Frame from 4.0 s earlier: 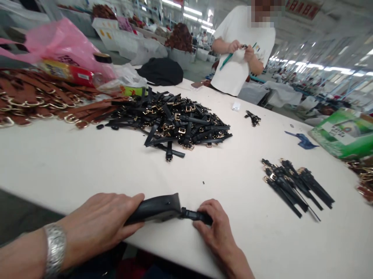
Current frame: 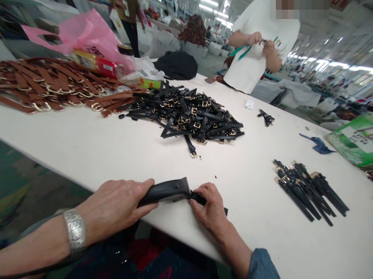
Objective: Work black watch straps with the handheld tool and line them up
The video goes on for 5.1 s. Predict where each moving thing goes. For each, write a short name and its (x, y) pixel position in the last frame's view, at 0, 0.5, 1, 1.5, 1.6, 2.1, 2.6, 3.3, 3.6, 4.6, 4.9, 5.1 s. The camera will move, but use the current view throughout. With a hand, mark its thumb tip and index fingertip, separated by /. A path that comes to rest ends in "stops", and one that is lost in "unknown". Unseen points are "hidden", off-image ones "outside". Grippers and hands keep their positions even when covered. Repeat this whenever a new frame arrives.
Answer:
black electric trimmer: (163, 191) (163, 192) (161, 195) (176, 189) (171, 185) (179, 191) (167, 196) (161, 194) (177, 190) (171, 177) (162, 192) (175, 186)
left hand: (150, 201)/(144, 198) (151, 200)/(145, 198) (147, 201)/(142, 201) (164, 196)/(158, 193) (160, 194)/(153, 192) (169, 198)/(164, 195) (154, 202)/(148, 202) (146, 198)/(141, 199) (166, 198)/(159, 196) (160, 189)/(153, 183) (154, 200)/(146, 196) (166, 195)/(158, 189)
right hand: (192, 199)/(191, 195) (195, 202)/(193, 200) (199, 206)/(196, 201) (199, 205)/(197, 201) (199, 206)/(197, 202) (199, 206)/(199, 202) (198, 207)/(198, 204) (199, 208)/(198, 204) (200, 206)/(199, 204) stops

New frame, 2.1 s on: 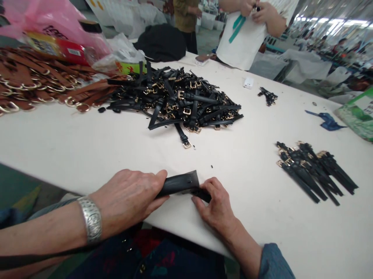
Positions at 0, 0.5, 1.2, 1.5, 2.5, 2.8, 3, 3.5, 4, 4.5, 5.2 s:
black electric trimmer: (174, 184) (161, 191) (156, 189) (173, 184) (166, 171) (157, 187) (170, 179) (158, 181) (159, 182) (159, 181) (175, 183)
left hand: (163, 193)/(158, 190) (147, 199)/(142, 199) (138, 195)/(135, 196) (160, 193)/(154, 191) (153, 185)/(147, 178) (148, 196)/(140, 192) (160, 190)/(152, 184) (149, 192)/(143, 188) (150, 193)/(143, 190) (149, 193)/(143, 189) (165, 194)/(160, 190)
right hand: (198, 197)/(198, 193) (197, 198)/(197, 195) (198, 199)/(197, 195) (198, 197)/(198, 195) (199, 198)/(198, 195) (199, 197)/(198, 195) (200, 195)/(199, 194) (194, 188)/(190, 189) (194, 184)/(191, 190) (201, 186)/(199, 188) (199, 196)/(198, 190)

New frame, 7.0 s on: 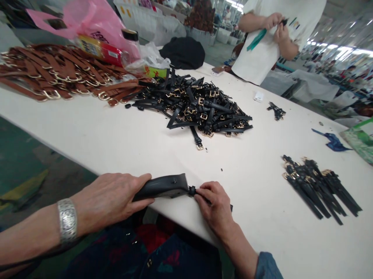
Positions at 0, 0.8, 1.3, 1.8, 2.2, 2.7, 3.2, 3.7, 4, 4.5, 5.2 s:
black electric trimmer: (160, 188) (160, 189) (178, 182) (160, 186) (176, 174) (173, 186) (166, 186) (178, 185) (174, 183) (185, 193) (168, 180)
black watch strap with gold buckle: (205, 197) (207, 197) (208, 198) (204, 198) (202, 196) (208, 198) (207, 198) (213, 202) (211, 201) (211, 201) (204, 195)
left hand: (149, 198)/(143, 193) (147, 196)/(143, 194) (168, 189)/(163, 184) (148, 194)/(143, 192) (165, 183)/(158, 178) (160, 193)/(156, 190) (152, 195)/(149, 191) (165, 193)/(160, 185) (162, 192)/(158, 184) (168, 201)/(168, 196) (157, 189)/(153, 183)
right hand: (199, 194)/(194, 194) (197, 185)/(195, 189) (207, 179)/(204, 183) (204, 199)/(201, 196) (205, 199)/(202, 196) (206, 198)/(203, 196) (206, 199)/(203, 197) (219, 185)/(216, 188) (226, 193)/(227, 177) (210, 202)/(205, 197) (205, 199)/(203, 195)

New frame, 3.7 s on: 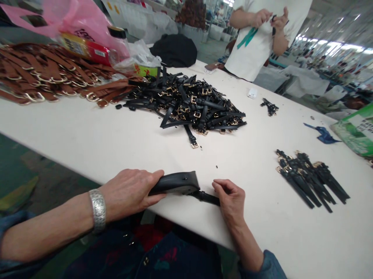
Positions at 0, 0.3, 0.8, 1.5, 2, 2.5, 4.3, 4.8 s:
black electric trimmer: (173, 184) (169, 182) (180, 191) (163, 179) (167, 175) (170, 173) hidden hidden
black watch strap with gold buckle: (209, 198) (207, 198) (207, 198) (200, 193) (201, 186) (200, 184) hidden hidden
black watch strap with gold buckle: (190, 135) (190, 135) (190, 135) (190, 135) (190, 135) (190, 135) (188, 136) (198, 168)
left hand: (159, 192)/(155, 185) (156, 192)/(152, 184) (163, 200)/(163, 196) (151, 190)/(148, 184) (159, 186)/(154, 179) (162, 184)/(158, 175) unknown
right hand: (214, 182)/(211, 185) (221, 189)/(222, 174) (206, 199)/(201, 194) (202, 196)/(198, 193) (196, 188)/(195, 186) (194, 185)/(194, 185) (198, 145)/(199, 140) (193, 171)/(198, 176)

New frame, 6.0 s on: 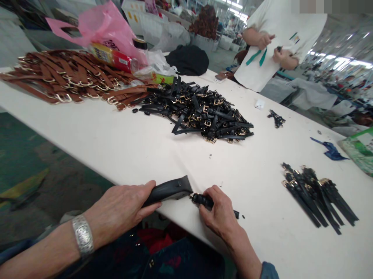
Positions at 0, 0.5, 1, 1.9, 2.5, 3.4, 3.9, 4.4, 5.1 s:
black electric trimmer: (166, 191) (162, 190) (157, 190) (160, 189) (161, 198) (162, 188) (150, 191) (156, 184) (163, 183)
black watch strap with gold buckle: (212, 205) (197, 183) (198, 201) (196, 201) (200, 200) (201, 199) (201, 200) (199, 198) (200, 202)
right hand: (203, 204)/(202, 202) (191, 186)/(191, 185) (189, 198)/(187, 188) (189, 196)/(185, 193) (191, 197)/(186, 192) (192, 196)/(186, 192) (190, 197)/(186, 193) (191, 197)/(187, 192) (193, 202)/(191, 195)

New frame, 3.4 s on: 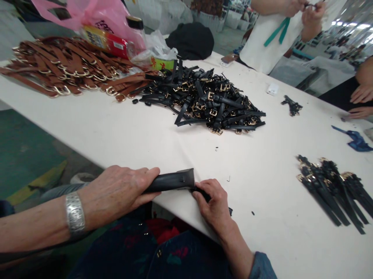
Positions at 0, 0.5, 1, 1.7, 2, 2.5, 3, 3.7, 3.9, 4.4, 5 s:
black electric trimmer: (167, 182) (154, 185) (161, 178) (168, 177) (159, 183) (167, 173) (155, 188) (160, 186) (154, 189) (177, 186) (167, 189)
left hand: (155, 190)/(150, 187) (140, 191)/(133, 191) (146, 187)/(140, 185) (156, 188)/(149, 181) (147, 190)/(141, 189) (156, 183)/(150, 177) (140, 197)/(136, 193) (150, 195)/(144, 190) (140, 199)/(135, 196) (166, 195)/(160, 189) (155, 198)/(152, 193)
right hand: (197, 190)/(192, 186) (196, 191)/(192, 188) (197, 192)/(193, 186) (199, 196)/(197, 189) (200, 196)/(198, 192) (202, 194)/(198, 190) (201, 200)/(193, 201) (203, 201)/(200, 201) (201, 202)/(198, 196) stops

